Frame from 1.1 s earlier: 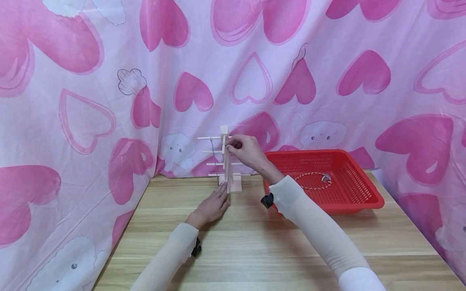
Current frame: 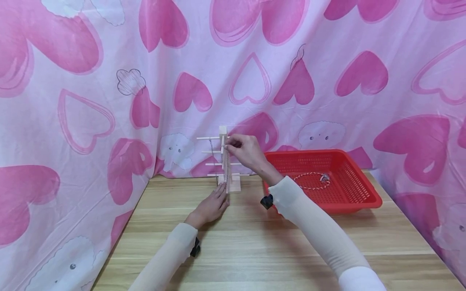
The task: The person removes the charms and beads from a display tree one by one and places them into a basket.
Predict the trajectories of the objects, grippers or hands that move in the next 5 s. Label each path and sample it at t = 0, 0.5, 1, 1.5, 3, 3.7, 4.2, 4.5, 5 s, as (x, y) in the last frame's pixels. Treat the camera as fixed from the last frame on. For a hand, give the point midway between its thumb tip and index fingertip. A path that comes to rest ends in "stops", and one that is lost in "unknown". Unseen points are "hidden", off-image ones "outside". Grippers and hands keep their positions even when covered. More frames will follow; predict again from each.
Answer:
thin chain necklace with round silver charm: (229, 168) (229, 168) (230, 169) (237, 171) (257, 156) (270, 154) (279, 156) (281, 156) (286, 161)
right hand: (225, 146) (224, 146) (225, 145) (232, 142) (258, 124) (274, 120) (285, 121) (289, 123) (293, 128)

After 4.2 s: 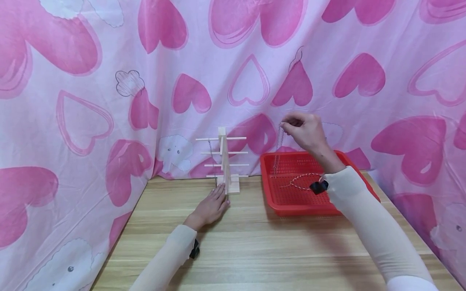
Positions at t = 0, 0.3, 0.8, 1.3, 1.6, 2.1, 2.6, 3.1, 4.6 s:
thin chain necklace with round silver charm: (277, 157) (280, 157) (285, 162) (284, 169) (284, 173) (281, 181) (280, 187) stops
right hand: (284, 122) (287, 124) (292, 129) (291, 139) (290, 147) (287, 158) (284, 167) (282, 172) (278, 180)

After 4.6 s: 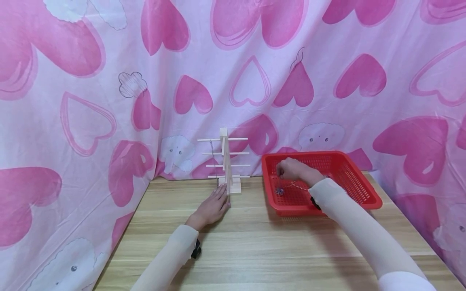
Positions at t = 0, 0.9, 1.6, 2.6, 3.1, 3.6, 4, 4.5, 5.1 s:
left hand: (229, 197) (229, 197) (229, 197) (229, 197) (229, 197) (228, 197) (228, 196) (224, 191) (212, 160)
right hand: (279, 180) (274, 178) (246, 177) (232, 193) (232, 196) stops

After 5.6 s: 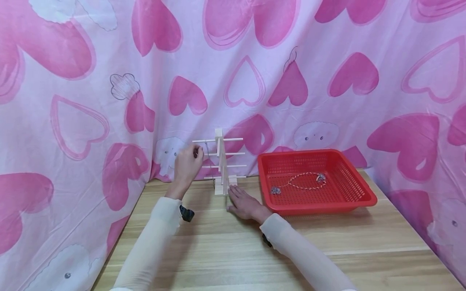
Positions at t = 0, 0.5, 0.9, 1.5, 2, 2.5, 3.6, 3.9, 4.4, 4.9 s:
thin chain necklace with long dark pendant: (210, 160) (210, 160) (210, 161) (210, 162) (210, 161) (210, 163) (204, 164) (198, 164) (190, 167) (189, 167)
left hand: (200, 149) (206, 145) (207, 144) (205, 145) (204, 144) (205, 147) (195, 139) (189, 138) (181, 138) (179, 138)

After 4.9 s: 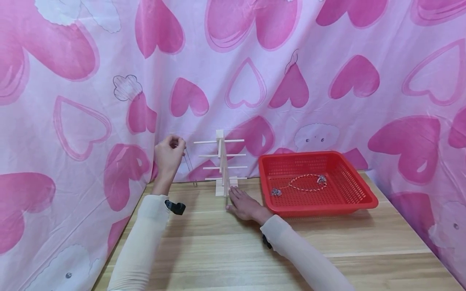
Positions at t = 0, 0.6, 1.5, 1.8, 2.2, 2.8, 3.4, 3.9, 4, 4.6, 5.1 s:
thin chain necklace with long dark pendant: (190, 168) (191, 170) (192, 172) (193, 174) (196, 175) (200, 178) (212, 178) (221, 175) (224, 174) (235, 172) (247, 170)
left hand: (180, 139) (180, 141) (182, 144) (183, 144) (186, 144) (194, 146) (205, 144) (218, 141) (220, 140) (236, 137) (250, 133)

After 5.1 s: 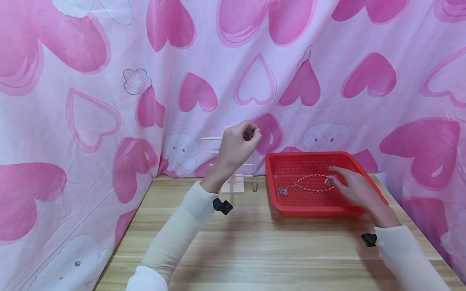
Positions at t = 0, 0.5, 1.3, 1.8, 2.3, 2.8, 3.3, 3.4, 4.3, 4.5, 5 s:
thin chain necklace with long dark pendant: (255, 169) (264, 168) (288, 166) (300, 171) (302, 179) (305, 183) (305, 184) (305, 185) (300, 195) (298, 196) (297, 198)
left hand: (259, 131) (270, 128) (293, 129) (309, 135) (316, 146) (318, 153) (317, 156) (318, 157) (312, 171) (308, 173) (306, 180)
right hand: (330, 177) (352, 177) (364, 183) stops

